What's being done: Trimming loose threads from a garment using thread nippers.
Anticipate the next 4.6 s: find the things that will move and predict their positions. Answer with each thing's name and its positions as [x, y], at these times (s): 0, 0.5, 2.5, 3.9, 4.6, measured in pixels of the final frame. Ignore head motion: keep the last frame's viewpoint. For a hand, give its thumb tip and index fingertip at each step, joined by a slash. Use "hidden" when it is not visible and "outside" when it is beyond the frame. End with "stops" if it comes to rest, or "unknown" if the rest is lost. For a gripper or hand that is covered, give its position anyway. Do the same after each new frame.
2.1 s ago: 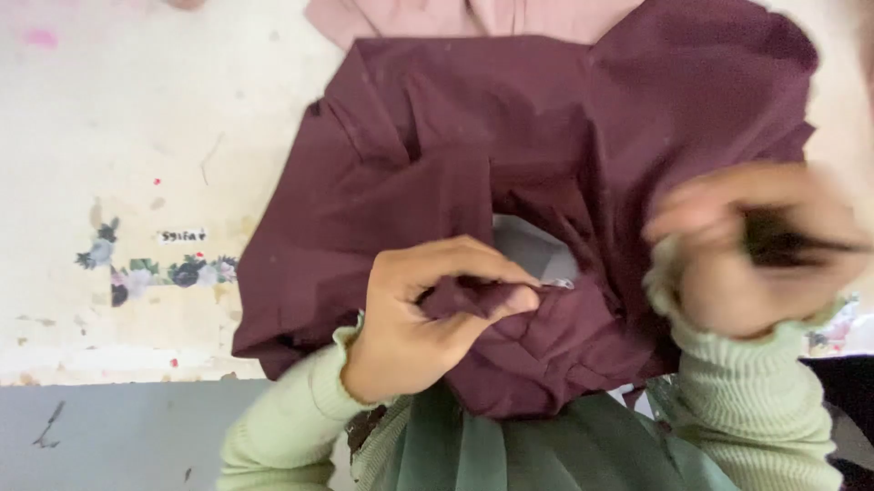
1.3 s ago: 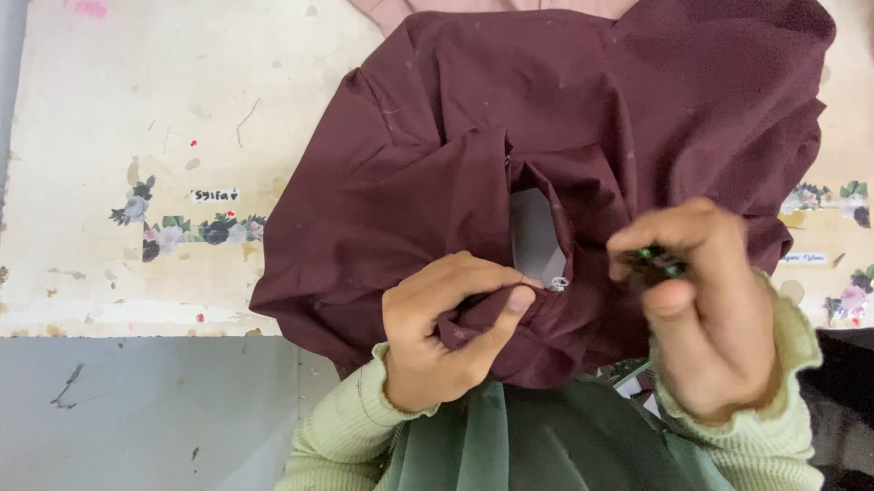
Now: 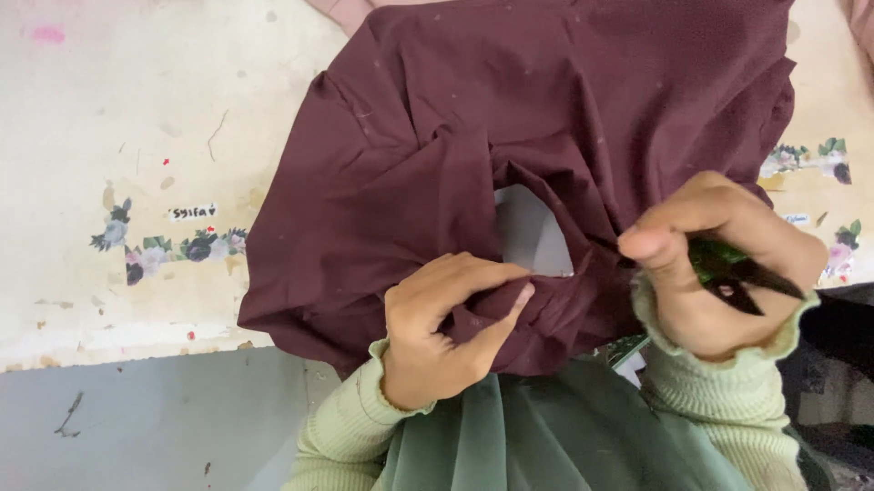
maroon garment: [526, 157] [540, 171] [538, 180] [526, 207] [542, 223]
green thread nippers: [732, 273] [653, 297] [676, 338] [640, 355] [755, 318]
left hand: [529, 289]/[524, 281] [530, 294]/[532, 281] [527, 346]/[528, 364] [479, 399]/[441, 334] [470, 321]/[464, 318]
right hand: [620, 241]/[613, 253] [567, 310]/[560, 273] [635, 358]/[597, 290] [614, 328]/[605, 306] [663, 319]/[685, 250]

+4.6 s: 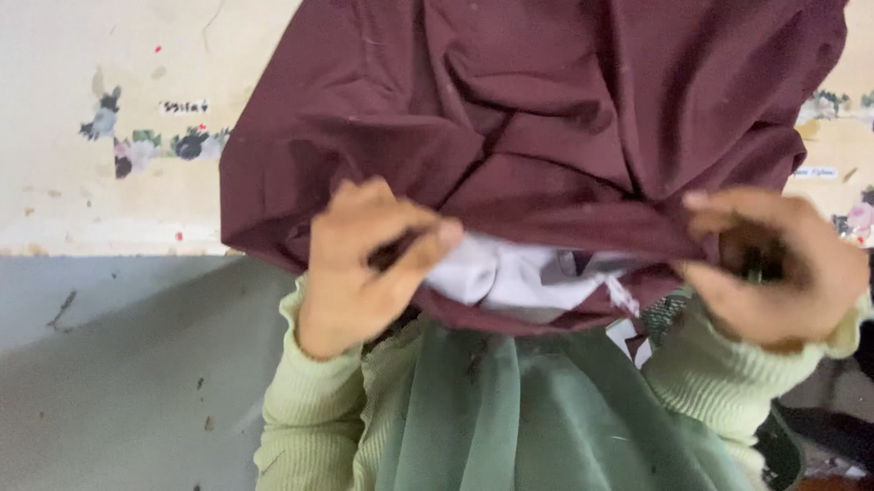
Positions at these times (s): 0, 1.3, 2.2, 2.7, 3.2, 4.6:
maroon garment: [546, 136] [502, 133] [504, 129] [473, 170] [496, 167] [498, 156]
green thread nippers: [758, 256] hidden [541, 251] [564, 288] [517, 304] [491, 293]
left hand: [458, 228]/[452, 229] [285, 234]/[223, 220] [370, 262]/[366, 249] [408, 314]/[410, 314] [431, 311]/[429, 316] [442, 320]/[424, 322]

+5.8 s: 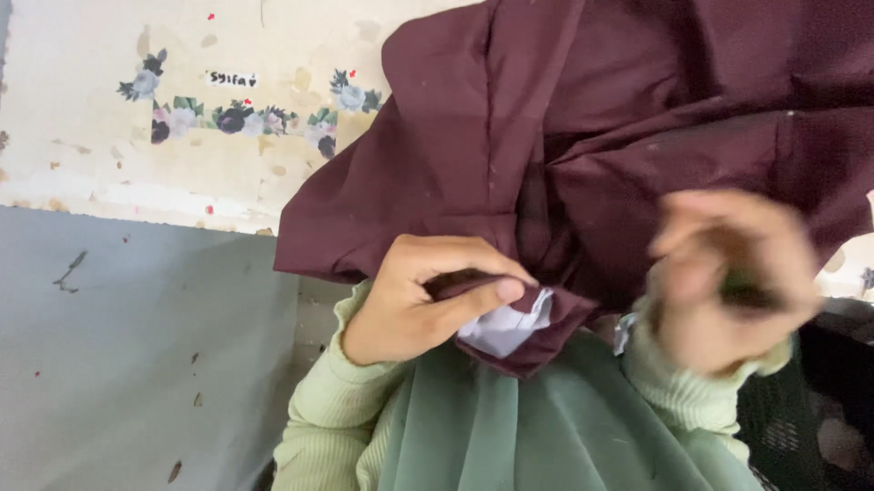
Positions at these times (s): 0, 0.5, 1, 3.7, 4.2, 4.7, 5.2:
maroon garment: [587, 157] [594, 152] [595, 155] [596, 89] [592, 110] [589, 126] [589, 120]
green thread nippers: [744, 289] [623, 275] [655, 322] [785, 253] [760, 270] [665, 230] [661, 242]
left hand: [525, 292]/[532, 286] [525, 280]/[532, 283] [527, 274]/[533, 279] [477, 213]/[496, 203] [480, 200]/[475, 216] [476, 216]/[476, 235] [494, 223]/[465, 238]
right hand: [665, 238]/[674, 222] [621, 280]/[618, 249] [624, 317]/[618, 278] [678, 243]/[676, 176] [665, 227]/[710, 205] [663, 245]/[652, 208] [636, 230]/[642, 220]

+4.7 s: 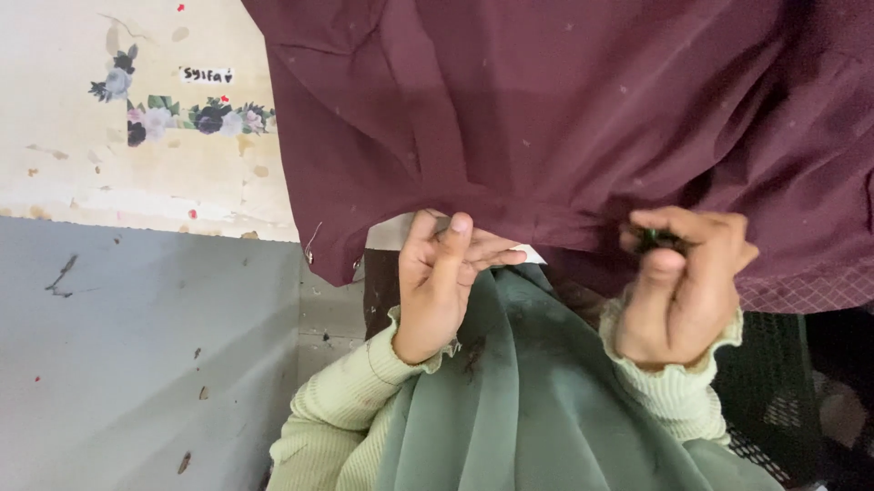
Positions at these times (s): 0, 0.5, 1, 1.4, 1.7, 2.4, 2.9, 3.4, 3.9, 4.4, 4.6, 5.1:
maroon garment: [574, 130] [574, 123] [575, 127] [584, 129] [609, 137] [611, 138] [608, 140] [601, 137] [614, 134] [622, 133] [618, 138] [606, 143]
green thread nippers: [655, 240] [651, 253] [559, 241] [646, 295] [724, 338] [748, 271] [655, 260] [635, 262] [706, 294] [762, 378] [711, 319] [617, 356]
left hand: [459, 223]/[461, 241] [478, 230]/[450, 245] [499, 235]/[448, 241] [541, 241]/[534, 258] [556, 228]/[524, 266] [503, 226]/[523, 275] [502, 230]/[534, 268] [501, 231]/[543, 254] [611, 331]/[618, 261] [599, 269]/[594, 259] [602, 279]/[596, 267] [589, 290]/[588, 279]
right hand: [651, 259]/[643, 214] [624, 241]/[631, 229] [568, 226]/[573, 231] [627, 244]/[623, 227] [638, 280]/[683, 260] [745, 276]/[744, 245] [698, 253]/[663, 249] [677, 253]/[639, 256] [652, 260]/[642, 261] [717, 327]/[684, 317] [629, 293]/[647, 267] [633, 323]/[606, 320]

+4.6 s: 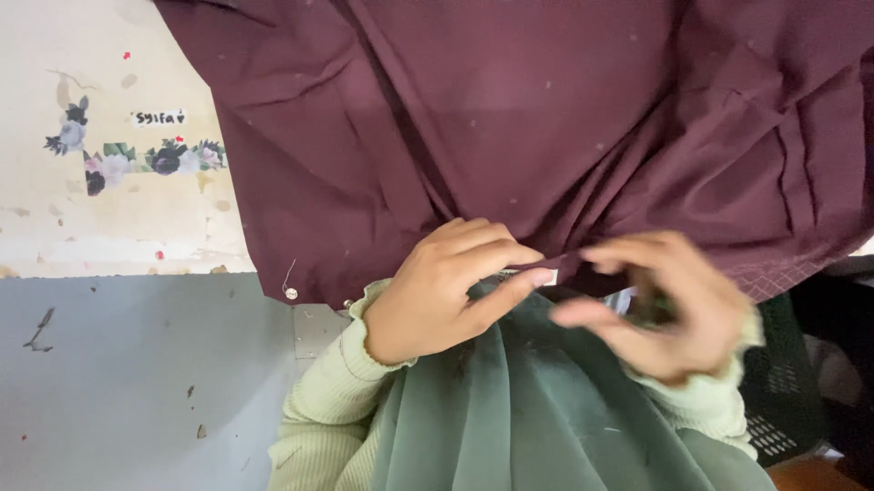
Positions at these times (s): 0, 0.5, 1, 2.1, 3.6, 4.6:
maroon garment: [533, 143] [532, 145] [518, 144] [490, 144] [507, 143] [498, 152]
green thread nippers: [655, 303] [580, 348] [652, 274] [574, 304] [571, 310] [596, 288]
left hand: [545, 277]/[541, 266] [538, 288]/[538, 278] [455, 275]/[466, 272] [490, 305]/[484, 295] [506, 253]/[530, 254] [518, 285]/[530, 283]
right hand: [579, 286]/[592, 259] [590, 315]/[567, 313] [602, 259]/[604, 232] [521, 279]/[506, 293] [501, 311]/[539, 273] [602, 268]/[589, 284]

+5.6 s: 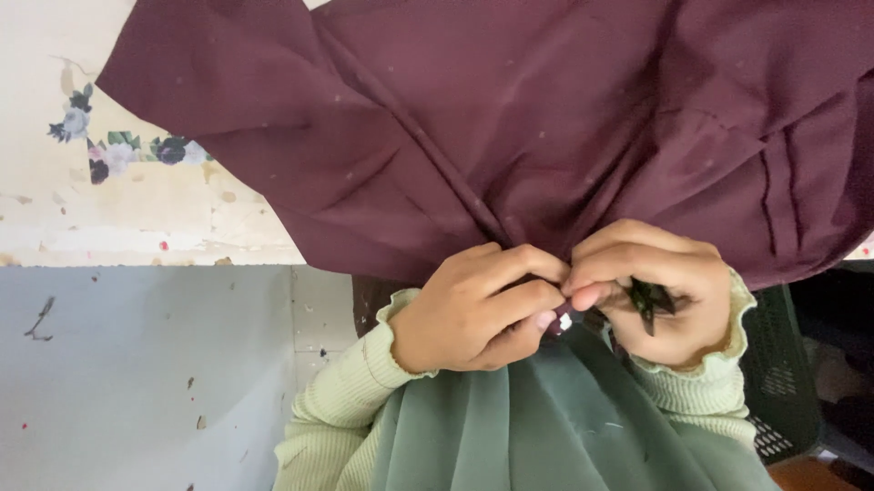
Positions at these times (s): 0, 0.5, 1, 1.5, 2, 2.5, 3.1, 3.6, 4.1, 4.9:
maroon garment: [519, 143] [518, 142] [522, 144] [507, 150] [507, 150] [500, 152] [491, 157] [497, 153] [500, 148] [524, 160]
green thread nippers: [649, 300] [709, 352] [605, 288] [636, 285] [550, 368] [576, 385] [592, 281] [583, 269] [602, 279] [638, 298]
left hand: [547, 300]/[554, 301] [562, 318]/[563, 316] [547, 297]/[552, 272] [492, 296]/[502, 294] [507, 313]/[505, 282] [498, 288]/[510, 271] [497, 290]/[509, 269] [507, 288]/[516, 268] [445, 262]/[454, 247] [461, 320]/[435, 253]
right hand: [589, 277]/[574, 291] [640, 360]/[626, 362] [546, 343]/[572, 258] [563, 290]/[557, 253] [538, 355]/[515, 320] [530, 361]/[530, 318] [595, 267]/[568, 271] [582, 250]/[563, 248] [857, 194]/[828, 155] [547, 276]/[560, 260]

